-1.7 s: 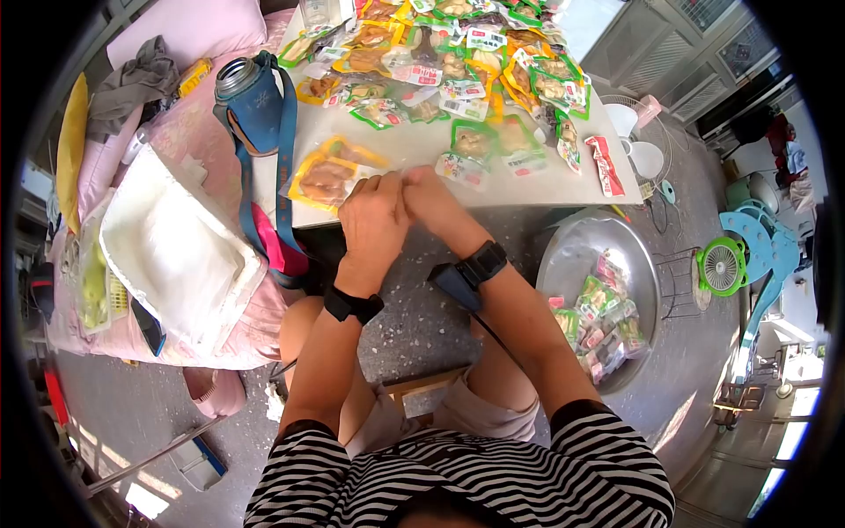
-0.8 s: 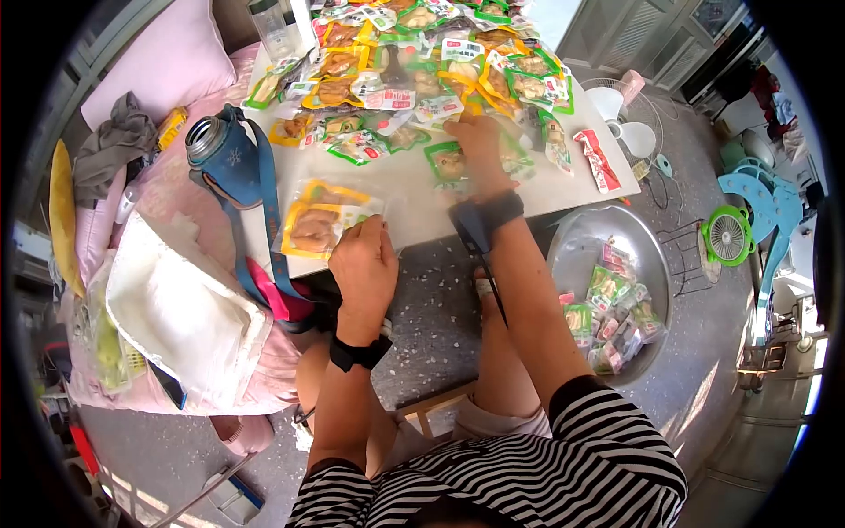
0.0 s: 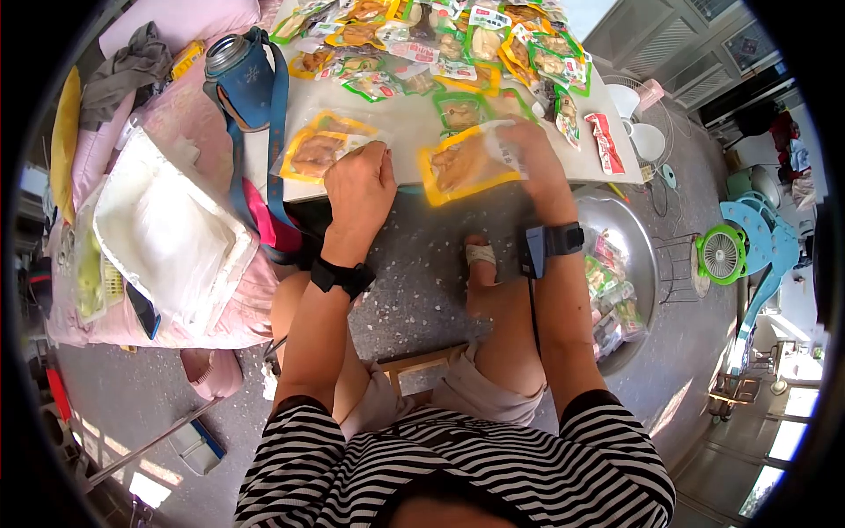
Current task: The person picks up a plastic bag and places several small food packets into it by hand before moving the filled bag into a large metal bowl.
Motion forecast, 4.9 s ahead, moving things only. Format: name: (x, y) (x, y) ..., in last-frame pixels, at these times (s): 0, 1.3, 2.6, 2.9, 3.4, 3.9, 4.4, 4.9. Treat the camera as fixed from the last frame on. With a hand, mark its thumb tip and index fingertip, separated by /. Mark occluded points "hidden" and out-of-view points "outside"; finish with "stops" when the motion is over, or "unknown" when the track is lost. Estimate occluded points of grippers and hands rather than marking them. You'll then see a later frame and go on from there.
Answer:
clear plastic bag with yellow snack packet: (330, 149) (339, 150) (343, 146) (343, 144) (347, 138) (613, 164) (631, 304) (628, 292)
yellow snack packet: (471, 161) (357, 142) (338, 125) (348, 125) (373, 137) (624, 152) (637, 295) (630, 289)
left hand: (385, 157)/(380, 158) (383, 156)/(385, 144) (414, 178)/(396, 147) (399, 177)/(396, 152) (420, 175)/(427, 166) (401, 172)/(399, 145) (424, 174)/(423, 154) (413, 169)/(412, 157)
right hand: (502, 129)/(492, 119) (400, 132)/(391, 126) (443, 107)/(441, 122) (413, 111)/(417, 124) (404, 132)/(407, 141) (689, 200)/(679, 185) (655, 321)/(650, 319) (523, 92)/(487, 77)

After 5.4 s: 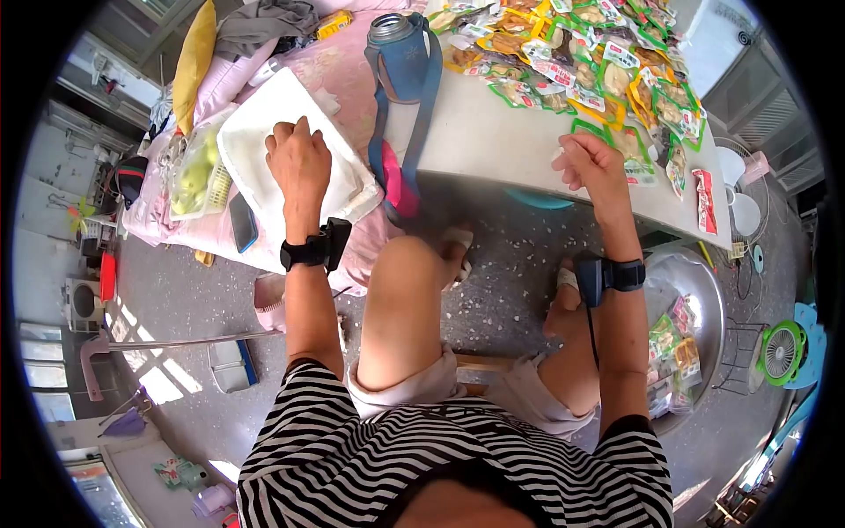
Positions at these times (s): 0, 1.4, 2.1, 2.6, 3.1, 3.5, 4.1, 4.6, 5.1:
clear plastic bag: hidden (536, 164) (521, 162) (518, 147) (522, 144) (526, 133) (515, 130) stops
red snack packet: (704, 201) (704, 201) (704, 201) (704, 201) (704, 201) (704, 201) (705, 194) (702, 192) (681, 167)
left hand: (315, 135)/(306, 120) (546, 180)/(532, 161) (519, 161)/(516, 162) (511, 140)/(506, 142) (519, 173)/(524, 161) (517, 159)/(525, 149) stops
right hand: (568, 142)/(559, 143) (549, 144)/(544, 159) (536, 146)/(530, 158) (536, 157)/(537, 171) (550, 139)/(548, 146) (553, 140)/(555, 148) (699, 180)/(707, 181) (704, 209)/(712, 215) (710, 185)/(698, 187)

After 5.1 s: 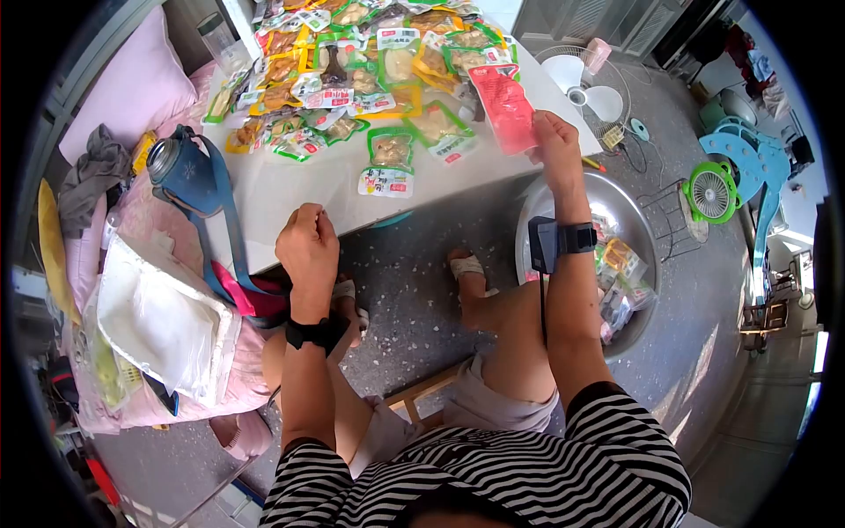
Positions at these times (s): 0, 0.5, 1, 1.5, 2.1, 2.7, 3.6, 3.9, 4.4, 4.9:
clear plastic bag: (306, 195) (300, 212) (290, 212) (286, 208) (287, 208) (284, 210) (277, 206) (272, 211) stops
red snack packet: (504, 108) (379, 215) (328, 210) (295, 209) (284, 198) (283, 203) stops
left hand: (319, 216)/(319, 211) (325, 220)/(327, 214) (319, 223)/(317, 224) (321, 224)/(318, 219) (324, 220)/(325, 211) (324, 221)/(322, 214) (320, 218)/(318, 218) (321, 221)/(317, 224) (320, 226)/(317, 226) (317, 226)/(313, 230)
right hand: (536, 112)/(524, 123) (383, 186)/(392, 200) (354, 214)/(350, 203) (339, 205)/(337, 202) (325, 194)/(316, 191) (503, 129)/(519, 108) (517, 143)/(518, 128) (469, 130)/(478, 116) (339, 162)/(320, 150) (361, 146)/(350, 122)

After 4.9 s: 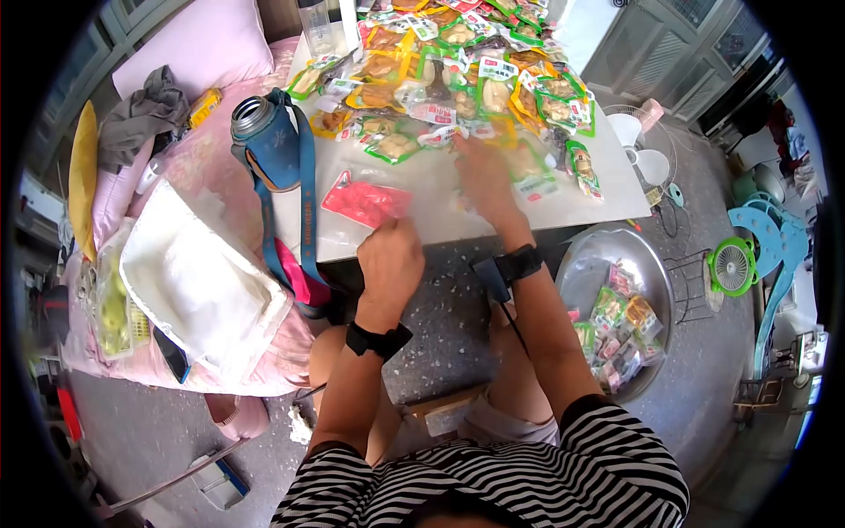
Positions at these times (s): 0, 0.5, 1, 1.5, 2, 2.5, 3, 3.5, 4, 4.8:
red snack packet: hidden hidden hidden hidden hidden hidden hidden hidden (495, 47) (477, 50)
red snack packet: hidden hidden hidden hidden hidden hidden hidden hidden outside (472, 15)
green-edged snack packet: (442, 135) (441, 161) stops
right hand: (461, 166)/(455, 141) (481, 193)/(485, 167) (491, 190)/(490, 167) (488, 189)/(489, 164) (490, 189)/(494, 164) (491, 176)/(495, 164) (484, 34)/(478, 32) (503, 28)/(512, 24) (507, 17)/(511, 30) (476, 29)/(476, 31)

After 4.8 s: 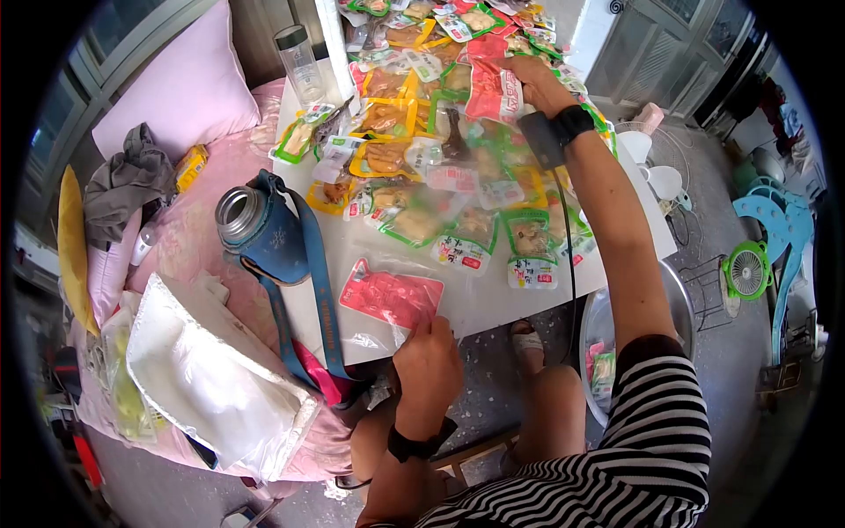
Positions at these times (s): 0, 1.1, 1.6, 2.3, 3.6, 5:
clear plastic bag: (389, 298) (395, 318) (392, 324) (398, 330) (389, 323) (376, 337)
red snack packet: (391, 294) (389, 314) (384, 322) (387, 329) (386, 310) (364, 327)
red snack packet: (494, 92) (511, 331) (501, 331) (471, 339) (383, 332) (366, 345)
red snack packet: (486, 50) (543, 190) (543, 190) (543, 190) (527, 142) (477, 340)
left hand: (448, 337)/(443, 334) (443, 331)/(440, 327) (435, 332)/(433, 318) (455, 343)/(456, 329) (454, 335)/(450, 329) (448, 341)/(445, 345)
right hand: (492, 67)/(491, 69) (543, 340)/(531, 322) (533, 345)/(521, 333) (506, 346)/(490, 340) (545, 138)/(564, 113) (500, 319)/(495, 312)

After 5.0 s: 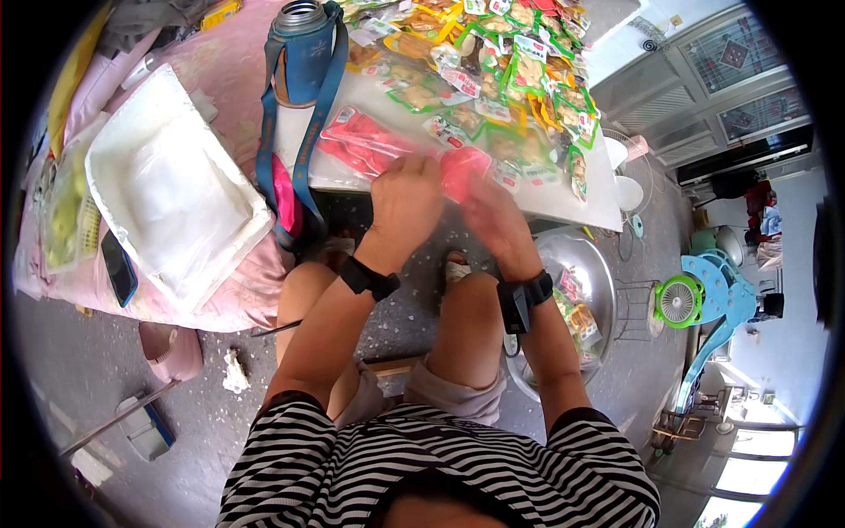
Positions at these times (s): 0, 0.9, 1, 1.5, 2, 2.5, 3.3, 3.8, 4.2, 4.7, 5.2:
clear plastic bag: (370, 148) (377, 153) (379, 150) (385, 141) (403, 148) (417, 160) (456, 169) (475, 184) (481, 228) (573, 318) (583, 362)
red snack packet: (363, 135) (356, 133) (361, 136) (387, 129) (412, 134) (425, 140) (465, 163) (476, 178) (482, 234) (574, 314) hidden
red snack packet: (357, 153) (346, 151) (357, 152) (373, 146) (388, 148) (403, 161) (438, 167) (471, 182) (478, 236) (572, 315) hidden
red snack packet: (459, 172) (384, 158) (388, 152) (388, 145) (410, 153) (422, 171) (461, 178) (496, 196) (492, 245) (598, 334) hidden
left hand: (430, 172)/(427, 173) (439, 174)/(440, 162) (437, 175)/(439, 163) (441, 175)/(445, 168) (446, 171)/(449, 165) (456, 197)/(456, 189) (463, 200)/(483, 192) (466, 196)/(472, 187) (481, 198)/(479, 182) (482, 194)/(480, 190) (481, 197)/(480, 197)
right hand: (477, 174)/(472, 171) (442, 185)/(429, 183) (432, 176)/(420, 176) (427, 171)/(428, 187) (438, 181)/(437, 195) (475, 165)/(470, 157) (503, 161)/(494, 149) (483, 198)/(487, 190) (496, 213)/(506, 209) (599, 289)/(589, 287) (593, 363)/(591, 369)

